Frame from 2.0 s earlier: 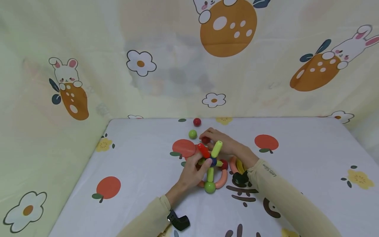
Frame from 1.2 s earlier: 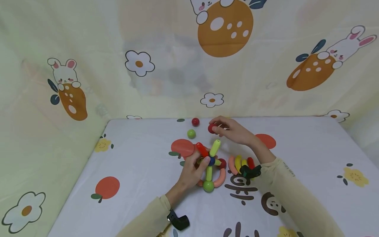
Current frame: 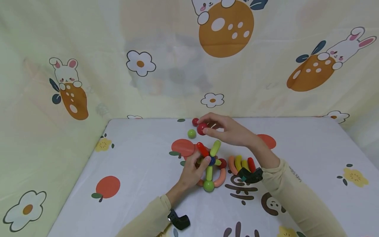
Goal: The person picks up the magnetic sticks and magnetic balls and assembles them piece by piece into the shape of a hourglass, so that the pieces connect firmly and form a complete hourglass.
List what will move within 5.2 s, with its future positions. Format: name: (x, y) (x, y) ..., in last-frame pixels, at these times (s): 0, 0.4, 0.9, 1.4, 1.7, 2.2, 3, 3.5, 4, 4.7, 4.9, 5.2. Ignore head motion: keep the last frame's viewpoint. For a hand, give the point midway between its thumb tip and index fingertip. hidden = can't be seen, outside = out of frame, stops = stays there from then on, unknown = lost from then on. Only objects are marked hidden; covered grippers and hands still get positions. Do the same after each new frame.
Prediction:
red magnetic ball: (202, 129) (196, 135) (196, 139) stops
green magnetic ball: (192, 134) (192, 134) (192, 134) (192, 134) (192, 134) (192, 134) (192, 134) (192, 134) (192, 134) (205, 139) (206, 136) (212, 135)
right hand: (207, 129) (200, 135) (200, 139) (204, 130) (208, 127) (210, 132) (207, 137) (204, 137) (198, 138) (205, 143) (207, 138) (213, 134)

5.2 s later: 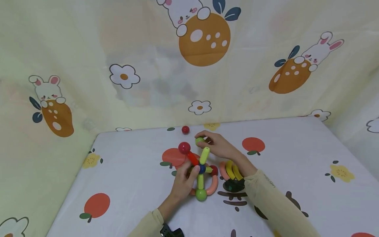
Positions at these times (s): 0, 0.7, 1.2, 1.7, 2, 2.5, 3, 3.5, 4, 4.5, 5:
green magnetic ball: (200, 141) (207, 139) (208, 139) (209, 141) (209, 142) (210, 143) (207, 142) (206, 141) (204, 142) (205, 142) (201, 140)
right hand: (202, 140) (212, 136) (214, 137) (214, 140) (214, 141) (214, 140) (210, 142) (209, 142) (224, 142) (235, 166) (236, 174)

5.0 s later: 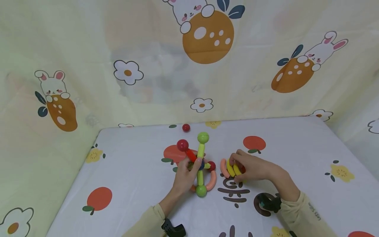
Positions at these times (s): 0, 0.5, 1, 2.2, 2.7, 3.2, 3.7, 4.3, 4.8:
curved yellow magnetic stick: (237, 170) (235, 167) (233, 162) (221, 137) (195, 126) (184, 130) (179, 134) (182, 136) (184, 136)
right hand: (237, 172) (237, 168) (236, 160) (230, 136) (205, 125) (192, 127) (188, 130) stops

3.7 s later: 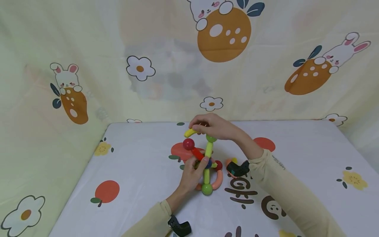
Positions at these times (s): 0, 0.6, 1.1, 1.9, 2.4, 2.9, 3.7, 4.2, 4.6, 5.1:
red magnetic ball: (188, 144) (188, 144) (189, 145) (187, 146) (187, 144) (186, 146) (185, 151) (185, 149) (184, 151) (186, 152)
curved yellow magnetic stick: (191, 132) (194, 135) (195, 135) (199, 135) (199, 135) (198, 135) (196, 138) stops
right hand: (198, 129) (198, 131) (199, 131) (203, 127) (220, 134) (217, 141) (213, 152) (210, 157) (209, 155) (217, 152)

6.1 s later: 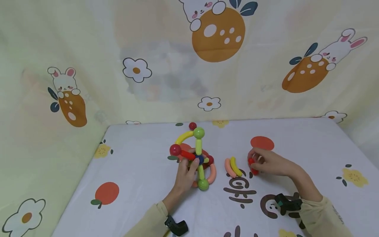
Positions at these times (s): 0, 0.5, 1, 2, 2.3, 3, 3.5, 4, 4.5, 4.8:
red magnetic ball: (175, 150) (175, 150) (175, 147) (182, 150) stops
short red magnetic stick: (253, 167) (247, 159) (233, 154) (218, 153) (214, 155) (211, 157) stops
left hand: (206, 153) (204, 153) (204, 152) (214, 156) (215, 157) (216, 157) (216, 157) (215, 156) stops
right hand: (254, 162) (249, 154) (239, 151) (224, 152) (220, 154) (217, 156) (216, 156) (213, 156) (223, 149) (223, 145)

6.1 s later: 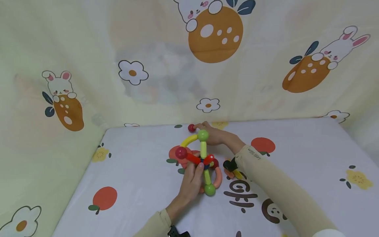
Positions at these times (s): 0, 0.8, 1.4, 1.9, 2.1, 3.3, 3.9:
red magnetic ball: (192, 128) (192, 129) (201, 129) (220, 127) (222, 133) (216, 150) (210, 149)
right hand: (202, 134) (200, 134) (205, 132) (223, 126) (227, 131) (221, 152) (216, 150)

